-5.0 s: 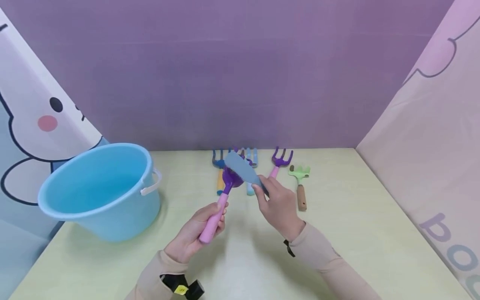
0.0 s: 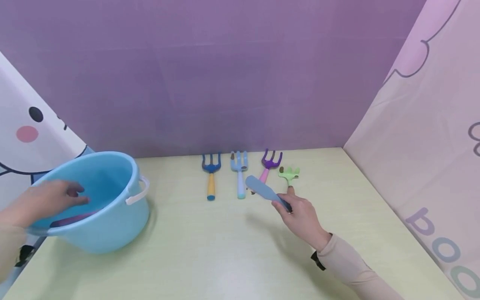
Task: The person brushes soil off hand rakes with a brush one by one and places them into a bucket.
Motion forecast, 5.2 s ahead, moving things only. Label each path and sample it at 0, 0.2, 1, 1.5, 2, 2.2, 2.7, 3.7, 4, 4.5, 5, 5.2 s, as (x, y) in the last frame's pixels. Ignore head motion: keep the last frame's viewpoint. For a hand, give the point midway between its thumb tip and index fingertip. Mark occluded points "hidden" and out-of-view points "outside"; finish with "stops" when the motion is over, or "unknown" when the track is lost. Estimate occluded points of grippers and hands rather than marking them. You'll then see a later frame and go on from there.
left hand: (84, 197) (79, 186) (146, 191) (190, 203) (203, 187) (208, 187) (213, 186) (204, 184) (202, 183) (201, 177) (201, 182) (200, 189)

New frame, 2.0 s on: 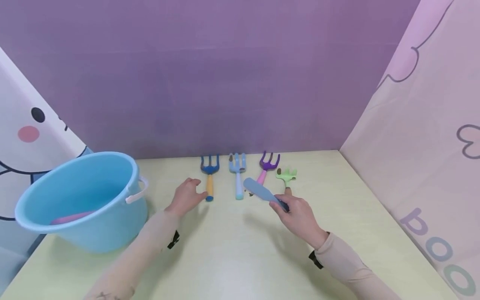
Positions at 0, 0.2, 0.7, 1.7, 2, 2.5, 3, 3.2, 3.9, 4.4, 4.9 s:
blue hand rake with yellow handle: (210, 177) (210, 177) (211, 176) (207, 174) (206, 174) (206, 172) (208, 174) (208, 179) (213, 190) (215, 194) (219, 199)
blue-gray brush: (265, 193) (264, 193) (266, 193) (267, 195) (266, 195) (267, 196) (266, 197) (265, 197) (257, 196) (255, 195) (253, 191)
left hand: (202, 187) (207, 187) (211, 187) (202, 185) (201, 184) (200, 178) (200, 183) (198, 189) (204, 200) (206, 203) (210, 209)
right hand: (270, 203) (270, 203) (272, 203) (273, 207) (272, 206) (272, 207) (271, 207) (269, 209) (263, 207) (261, 204) (260, 202)

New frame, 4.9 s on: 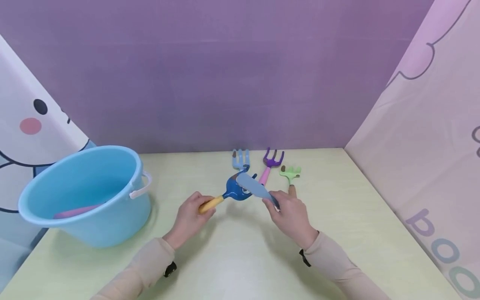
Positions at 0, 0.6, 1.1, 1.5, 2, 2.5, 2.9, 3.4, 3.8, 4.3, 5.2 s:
blue-gray brush: (257, 189) (255, 187) (253, 189) (253, 192) (255, 196) (254, 198) (251, 198) (257, 190) (256, 187) (259, 181) (251, 185)
right hand: (264, 200) (261, 196) (260, 199) (259, 202) (260, 206) (260, 209) (259, 210) (264, 203) (263, 197) (265, 196) (257, 196)

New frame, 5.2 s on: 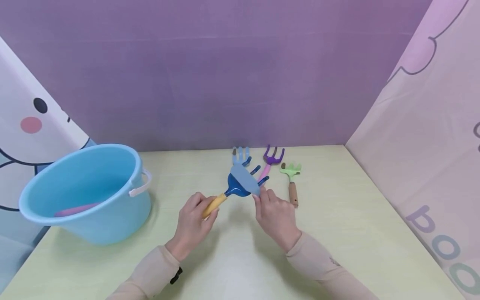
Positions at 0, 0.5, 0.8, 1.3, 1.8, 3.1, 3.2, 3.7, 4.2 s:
blue-gray brush: (250, 182) (247, 186) (248, 186) (254, 176) (256, 177) (249, 191) (246, 193) (246, 190) (251, 184)

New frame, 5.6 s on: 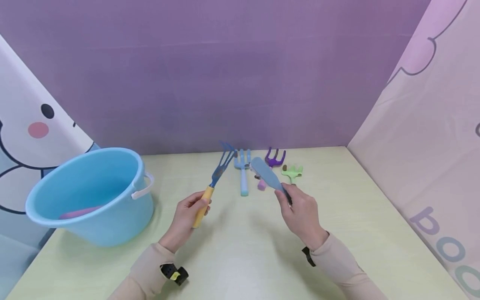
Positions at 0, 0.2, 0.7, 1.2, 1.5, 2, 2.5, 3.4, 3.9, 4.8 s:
blue hand rake with yellow handle: (212, 186) (211, 185) (214, 186) (221, 192) (221, 192) (220, 194) (222, 194) (219, 190) (221, 193) (228, 197)
blue-gray brush: (270, 178) (269, 178) (262, 180) (250, 185) (249, 186) (249, 188) (253, 190) (262, 192) (271, 185) (250, 182)
left hand: (208, 197) (208, 196) (210, 197) (217, 202) (218, 203) (216, 204) (217, 204) (215, 202) (217, 204) (224, 208)
right hand: (277, 191) (276, 192) (270, 192) (259, 194) (258, 193) (259, 196) (263, 199) (272, 201) (277, 196) (259, 191)

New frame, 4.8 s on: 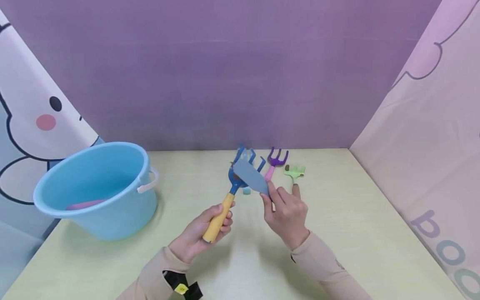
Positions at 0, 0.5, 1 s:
blue-gray brush: (254, 179) (258, 181) (264, 177)
right hand: (263, 188) (266, 189) (273, 187)

